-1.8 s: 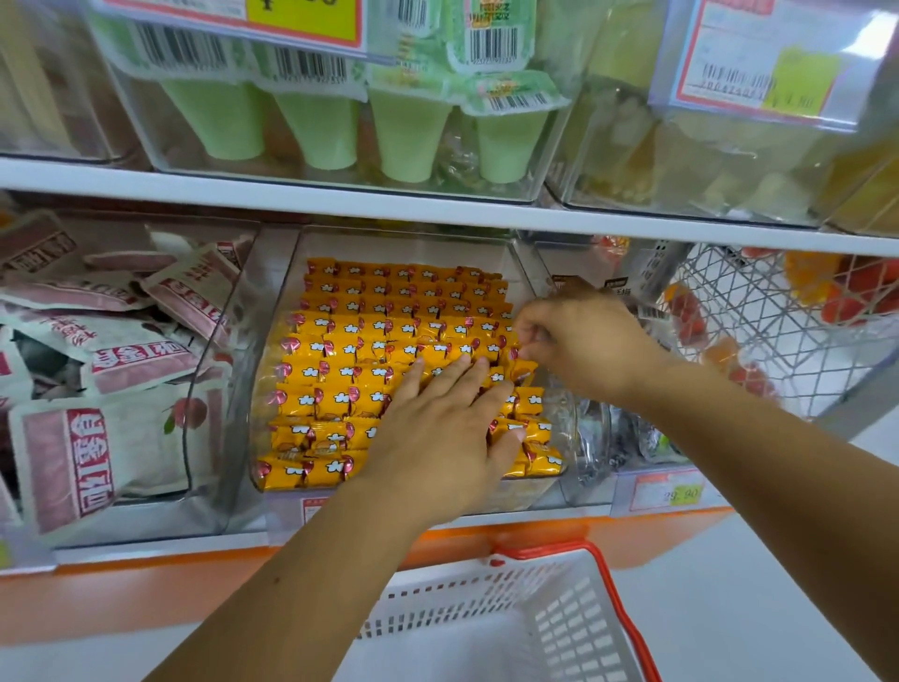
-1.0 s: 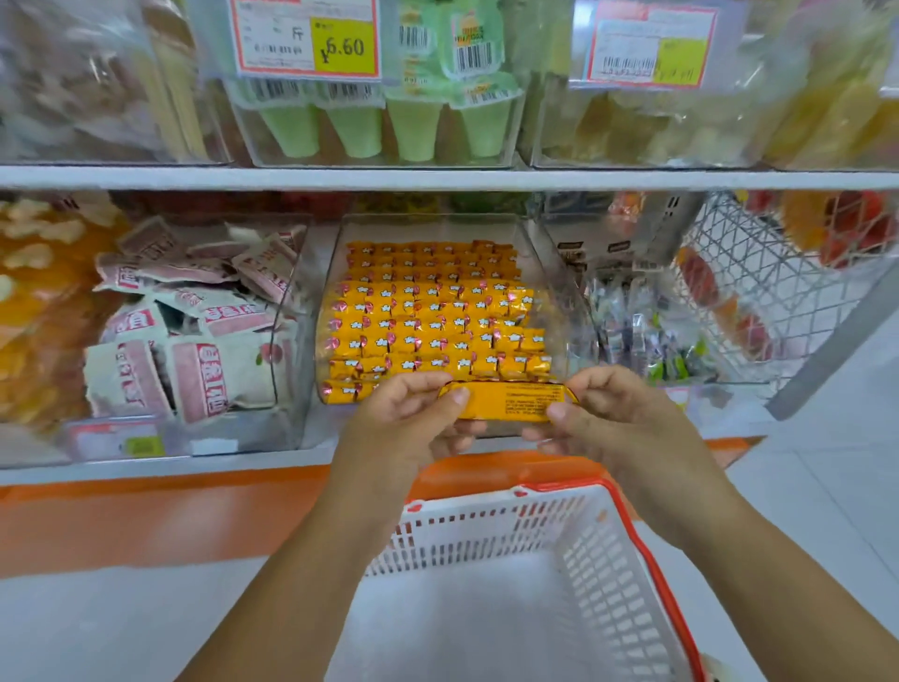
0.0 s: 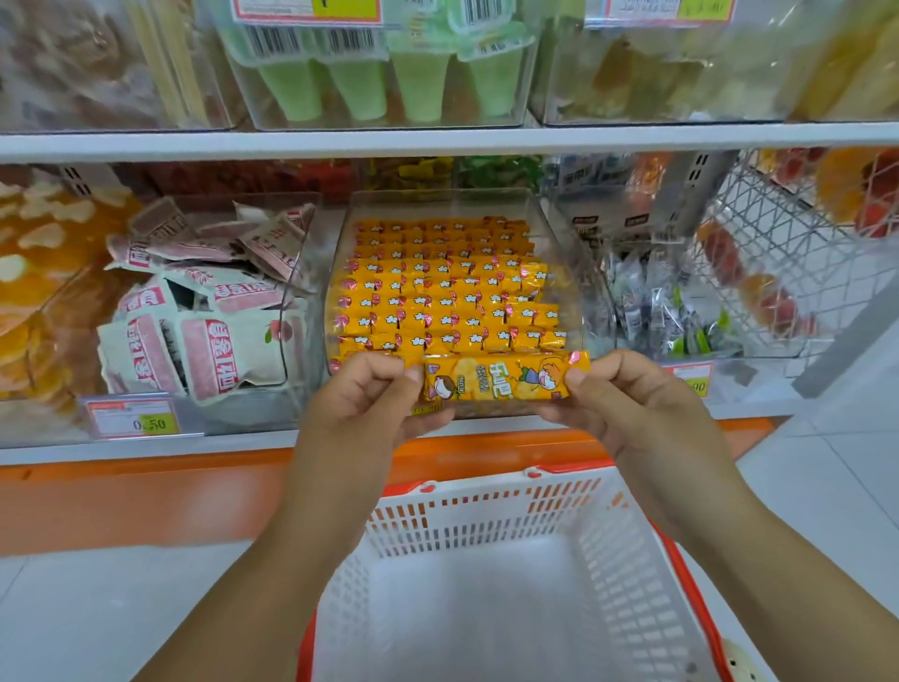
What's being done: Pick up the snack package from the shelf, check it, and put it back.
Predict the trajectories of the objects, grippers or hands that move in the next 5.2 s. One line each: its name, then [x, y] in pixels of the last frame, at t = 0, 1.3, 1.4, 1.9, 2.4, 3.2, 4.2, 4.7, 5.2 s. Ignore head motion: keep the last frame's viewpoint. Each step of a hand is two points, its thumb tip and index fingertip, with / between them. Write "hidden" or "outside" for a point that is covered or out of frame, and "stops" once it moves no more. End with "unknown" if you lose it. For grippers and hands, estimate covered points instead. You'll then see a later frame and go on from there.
orange wrapped snack bar: [497, 378] [505, 379] [505, 380] [510, 372] [504, 371] [588, 278] hidden hidden hidden
orange wrapped snack bar: hidden hidden hidden hidden hidden hidden [514, 297] [522, 267] [505, 333]
left hand: [414, 367]/[418, 381] [431, 376]/[434, 396] [427, 377]/[427, 397] [445, 386]/[442, 349] [427, 376]/[441, 358] [513, 307]/[503, 290] [520, 328]/[518, 292] [522, 327]/[510, 274] [476, 355]/[474, 310]
right hand: [567, 371]/[577, 388] [584, 368]/[586, 383] [582, 372]/[589, 390] [581, 380]/[568, 356] [582, 374]/[552, 362] [617, 278]/[622, 269] [503, 291]/[501, 286] [554, 246]/[541, 240] [572, 331]/[570, 327]

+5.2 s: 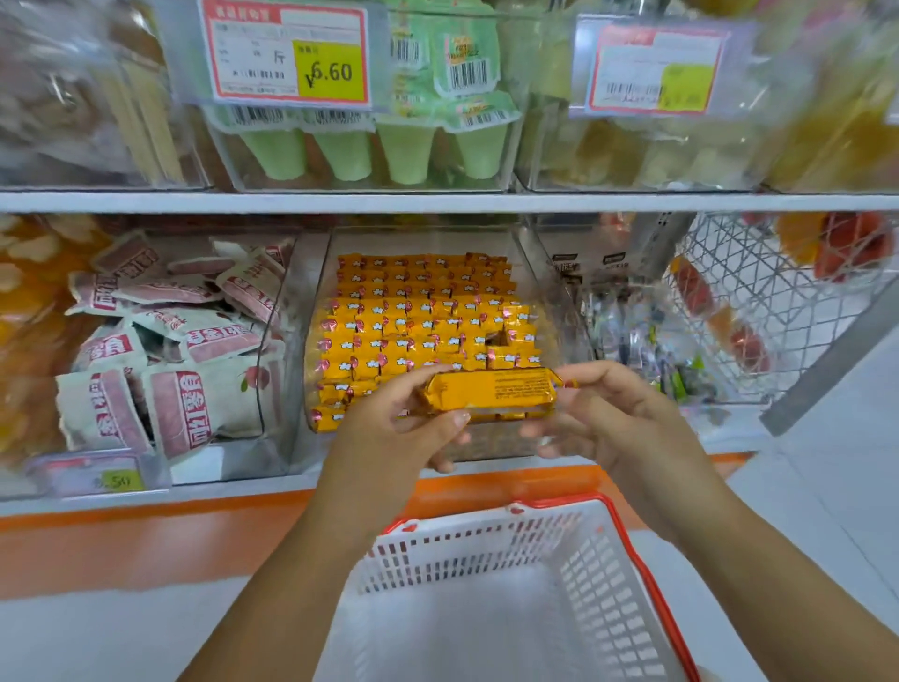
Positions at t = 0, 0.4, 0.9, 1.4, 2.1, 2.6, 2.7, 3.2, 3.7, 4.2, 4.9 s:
orange wrapped snack bar: [490, 391] [520, 445] [511, 419] [498, 419] [502, 419] [501, 410] [502, 422] [495, 427] [492, 427] [494, 411] [539, 303]
left hand: [461, 412]/[459, 366] [445, 441]/[458, 418] [458, 446]/[458, 393] [439, 417]/[434, 388] [429, 431]/[440, 405] [425, 434]/[434, 405] [426, 427]/[438, 424] [421, 418]/[432, 402] [416, 432]/[430, 399] [434, 435]/[434, 403] [477, 378]/[465, 338]
right hand: [557, 392]/[555, 385] [595, 457]/[585, 437] [584, 431]/[543, 402] [571, 412]/[568, 409] [574, 431]/[564, 412] [572, 426]/[561, 410] [571, 426]/[570, 420] [567, 424]/[565, 419] [566, 438]/[545, 412] [558, 439]/[542, 394] [560, 308]/[563, 294]

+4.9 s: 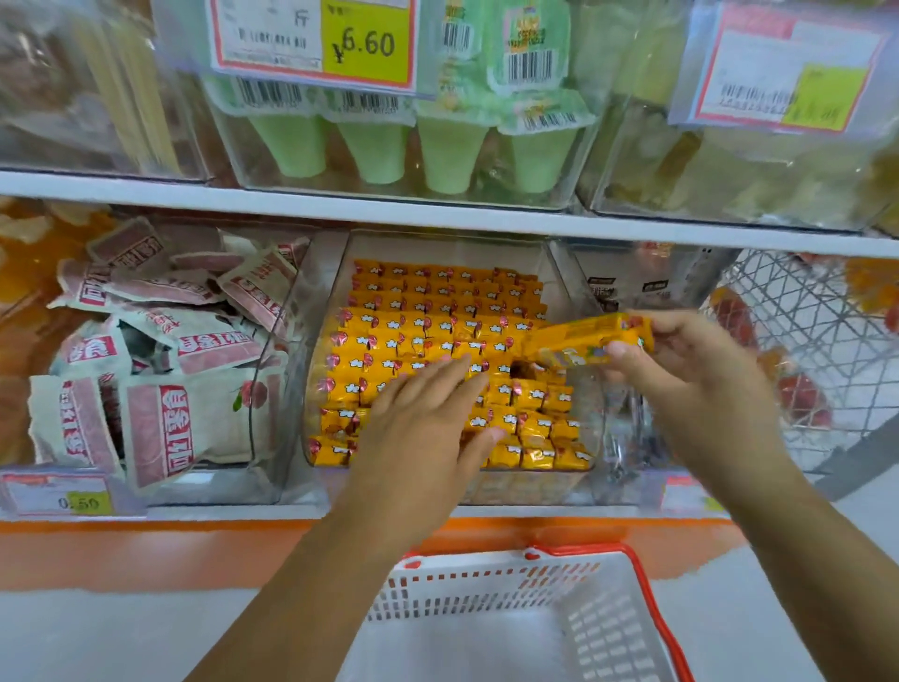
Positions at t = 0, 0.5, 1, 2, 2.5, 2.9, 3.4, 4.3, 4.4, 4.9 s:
orange wrapped snack bar: [583, 340] [520, 365] hidden hidden hidden hidden hidden hidden hidden hidden
orange wrapped snack bar: hidden hidden [493, 360] [551, 484] [522, 453] stops
left hand: [504, 423]/[490, 368] [503, 416]/[495, 365] [498, 413]/[493, 361] [489, 470]/[490, 435] [429, 451]/[460, 414] [439, 432]/[464, 475] [440, 442]/[465, 433] [437, 460]/[453, 426] [442, 459]/[447, 443] [440, 432]/[440, 415]
right hand: [607, 348]/[613, 333] [516, 367]/[511, 362] [490, 338]/[496, 343] [604, 503]/[607, 467] [618, 469]/[590, 441] [619, 468]/[617, 478] [616, 476]/[603, 471] [622, 493]/[586, 427] [619, 476]/[597, 450] [617, 467]/[633, 454]

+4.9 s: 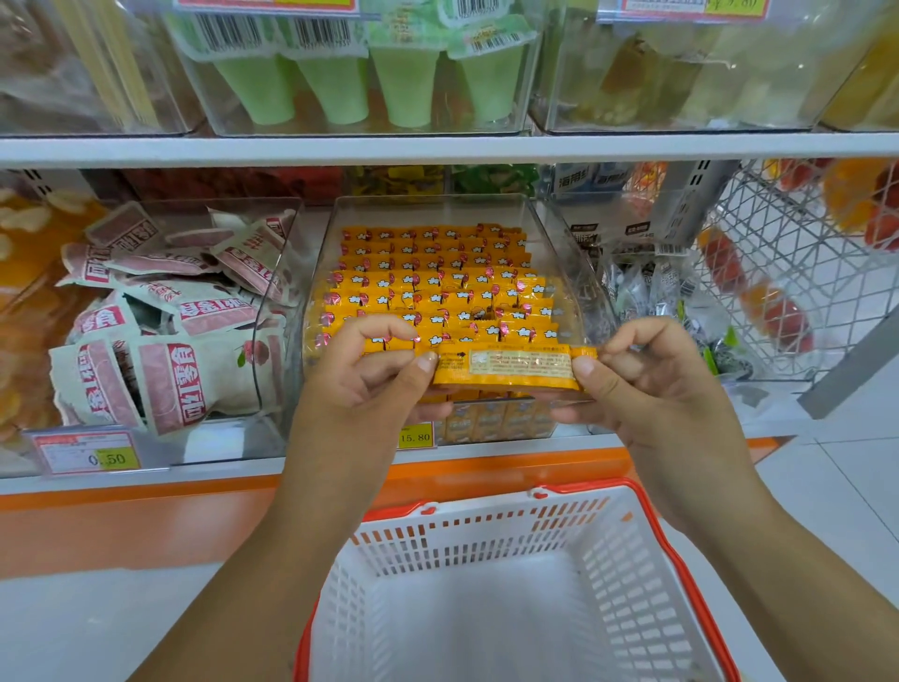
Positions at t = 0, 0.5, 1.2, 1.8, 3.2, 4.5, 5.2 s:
orange wrapped snack bar: [506, 367] [506, 366] [512, 358] [531, 269] hidden hidden hidden
orange wrapped snack bar: hidden hidden hidden hidden [473, 312] [504, 384] [500, 379]
left hand: [425, 356]/[423, 337] [431, 370]/[442, 350] [435, 366]/[444, 359] [460, 346]/[454, 318] [452, 347]/[435, 294] [414, 399]/[434, 361] [427, 370]/[439, 354]
right hand: [587, 366]/[604, 357] [575, 381]/[571, 354] [577, 371]/[580, 354] [556, 267]/[571, 247] [531, 285]/[523, 282] [566, 392]/[562, 373] [566, 386]/[567, 388]

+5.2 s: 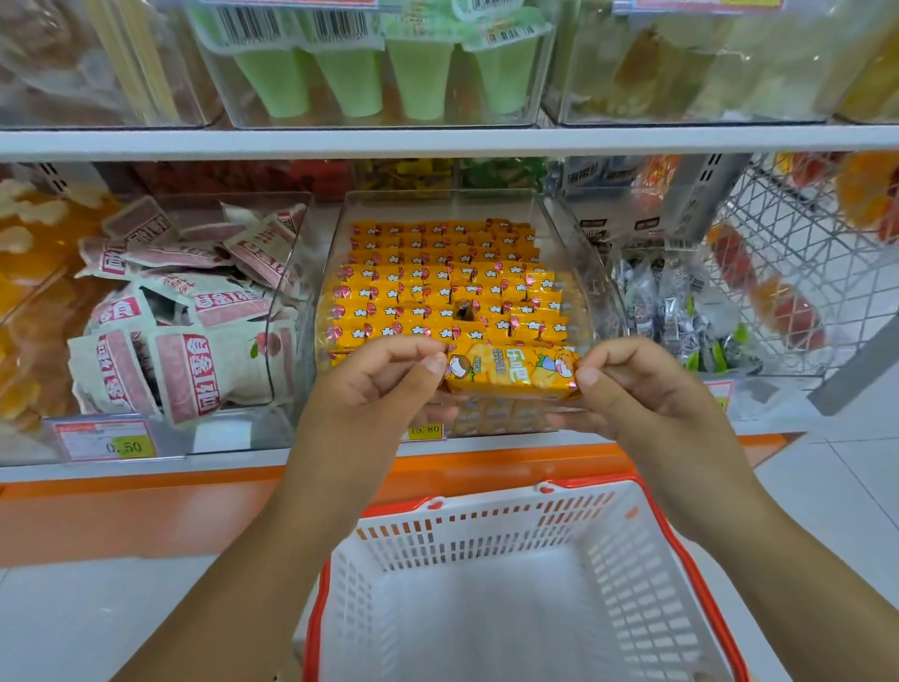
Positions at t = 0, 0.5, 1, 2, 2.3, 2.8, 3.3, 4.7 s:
orange wrapped snack bar: [511, 370] [506, 369] [506, 370] [506, 371] [505, 369] [510, 364] [510, 369] [502, 275]
left hand: [439, 361]/[451, 346] [424, 371]/[441, 358] [428, 369]/[435, 374] [445, 380]/[446, 351] [429, 371]/[448, 350] [430, 380]/[441, 355] [436, 357]/[429, 332] [453, 331]/[441, 284]
right hand: [577, 377]/[577, 380] [596, 388]/[571, 366] [582, 379]/[573, 382] [577, 392]/[567, 362] [589, 380]/[567, 359] [579, 394]/[556, 355] [590, 369]/[596, 367] [529, 274]/[553, 243]

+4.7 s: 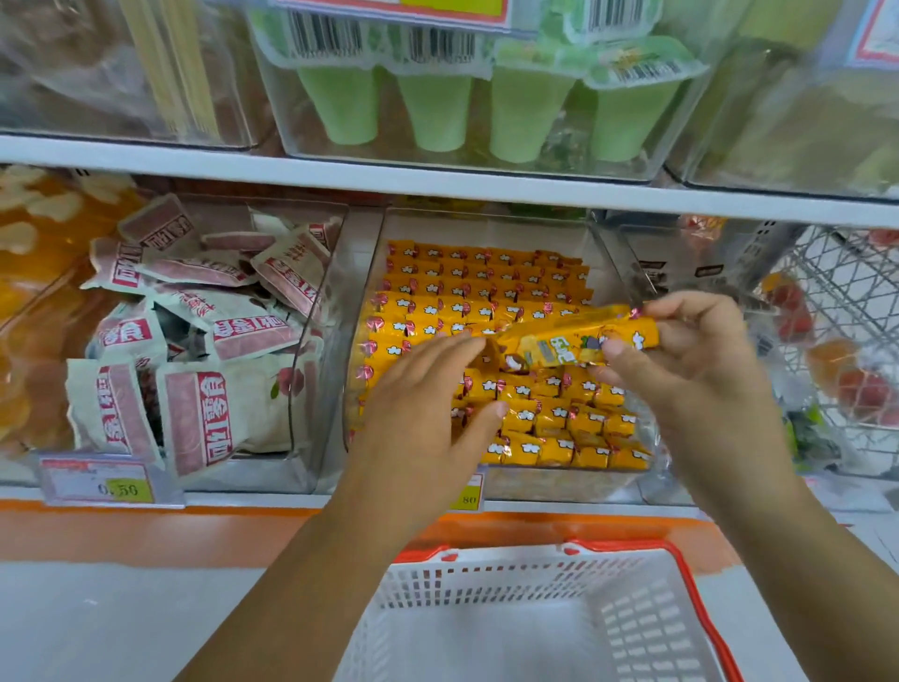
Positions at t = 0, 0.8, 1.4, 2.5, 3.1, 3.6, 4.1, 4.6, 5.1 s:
orange wrapped snack bar: [573, 340] [470, 352] hidden hidden hidden hidden hidden hidden hidden
orange wrapped snack bar: hidden hidden [474, 345] [609, 483] [614, 457] [626, 460] [612, 463] [615, 452] [605, 466]
left hand: [506, 396]/[495, 335] [497, 413]/[470, 385] [496, 423]/[482, 355] [527, 478]/[537, 419] [507, 448]/[551, 445] [539, 462]/[542, 431] [500, 443]/[526, 427] [514, 463]/[518, 440] [512, 434]/[526, 428]
right hand: [607, 344]/[643, 313] [472, 348]/[460, 339] [474, 336]/[480, 341] [724, 515]/[684, 471] [740, 496]/[704, 464] [741, 485]/[710, 456] [734, 497]/[705, 471] [718, 502]/[684, 456] [713, 484]/[703, 462]

